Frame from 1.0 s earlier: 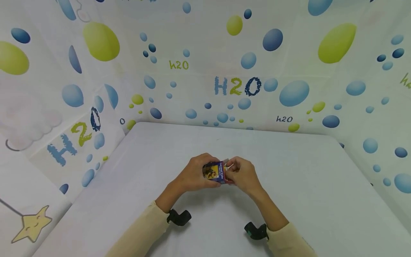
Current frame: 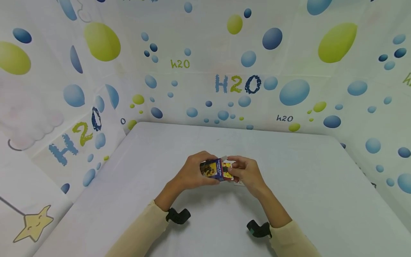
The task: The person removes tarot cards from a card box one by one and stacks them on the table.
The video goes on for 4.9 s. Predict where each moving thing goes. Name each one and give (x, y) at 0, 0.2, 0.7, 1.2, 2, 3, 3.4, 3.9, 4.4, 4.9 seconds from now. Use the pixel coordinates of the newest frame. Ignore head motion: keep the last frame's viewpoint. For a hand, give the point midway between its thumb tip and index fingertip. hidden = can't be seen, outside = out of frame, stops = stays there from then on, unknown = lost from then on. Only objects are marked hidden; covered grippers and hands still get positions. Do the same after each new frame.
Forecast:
purple tarot card box: (211, 168) (211, 169) (210, 167) (210, 166) (207, 164) (206, 163) (205, 162) (206, 164) (209, 166) (210, 167)
left hand: (214, 171) (214, 171) (214, 168) (213, 167) (210, 165) (209, 163) (208, 163) (209, 165) (212, 167) (212, 168)
right hand: (222, 163) (222, 164) (225, 163) (227, 163) (228, 162) (230, 162) (230, 164) (228, 165) stops

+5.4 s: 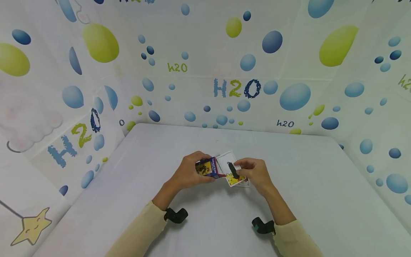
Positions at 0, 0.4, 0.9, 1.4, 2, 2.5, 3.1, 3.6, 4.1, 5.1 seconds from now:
tarot card with dark figure on yellow ground: (232, 168) (234, 167) (242, 167) (241, 170) (242, 172) (241, 174) stops
right hand: (230, 168) (233, 166) (241, 166) (240, 169) (239, 171) (238, 172) (236, 173) (236, 173) (237, 170) (235, 180)

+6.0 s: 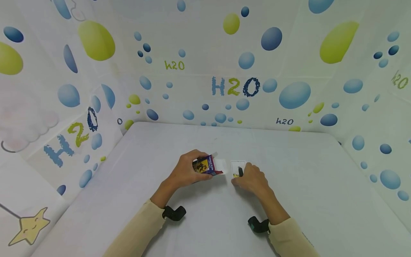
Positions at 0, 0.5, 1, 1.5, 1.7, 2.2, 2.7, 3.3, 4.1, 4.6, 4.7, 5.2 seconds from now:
purple tarot card box: (203, 165) (203, 165) (204, 165) (205, 166) (206, 167) (209, 168) (211, 170) (213, 171) (211, 169) (208, 167) stops
left hand: (206, 166) (206, 167) (206, 166) (206, 167) (208, 168) (211, 170) (213, 173) (215, 174) (214, 171) (212, 169) stops
right hand: (235, 178) (233, 173) (234, 175) (231, 163) (228, 160) (220, 163) (218, 170) (220, 168) (222, 164) stops

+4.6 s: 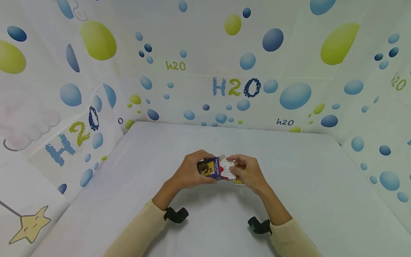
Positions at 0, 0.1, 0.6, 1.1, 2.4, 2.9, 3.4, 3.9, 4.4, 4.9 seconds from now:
purple tarot card box: (208, 167) (207, 167) (206, 166) (203, 164) (200, 162) (203, 165) (205, 167) (206, 167) (205, 167) (202, 164)
tarot card with red heart: (225, 168) (225, 169) (224, 169) (223, 167) (222, 163) (223, 167) (224, 169) (225, 171) (230, 165) (240, 163)
left hand: (212, 169) (212, 169) (210, 167) (208, 165) (204, 162) (206, 166) (208, 168) (208, 169) (208, 168) (204, 166)
right hand: (223, 164) (223, 164) (224, 163) (225, 163) (227, 163) (225, 165) (225, 166) (225, 167) (230, 164) (237, 163)

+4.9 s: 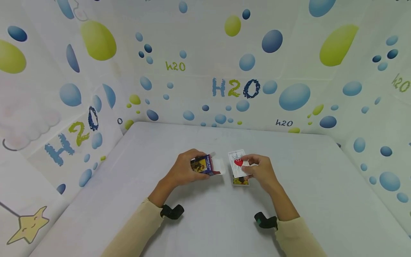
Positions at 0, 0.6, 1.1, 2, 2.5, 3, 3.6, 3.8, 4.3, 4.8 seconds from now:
tarot card with red heart: (239, 163) (240, 168) (240, 169) (239, 172) stops
right hand: (236, 164) (237, 168) (236, 170) (235, 172) (235, 173) (236, 173) (236, 173) (238, 172) (242, 163) (229, 161)

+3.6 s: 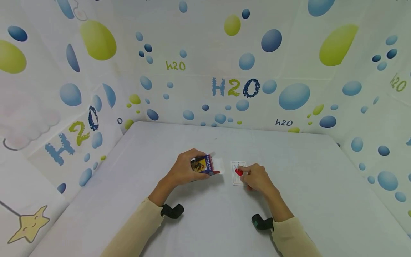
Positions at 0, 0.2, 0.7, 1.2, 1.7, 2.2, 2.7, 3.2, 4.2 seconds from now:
purple tarot card box: (202, 164) (202, 164) (202, 165) (206, 167) (209, 170) (212, 172) (213, 173) (212, 171) (210, 166)
left hand: (203, 166) (203, 166) (204, 166) (208, 169) (212, 172) (215, 174) (215, 176) (215, 174) (213, 168)
right hand: (236, 173) (237, 172) (241, 162) (229, 161) (218, 167) (217, 168) (218, 169) (217, 167) (219, 163)

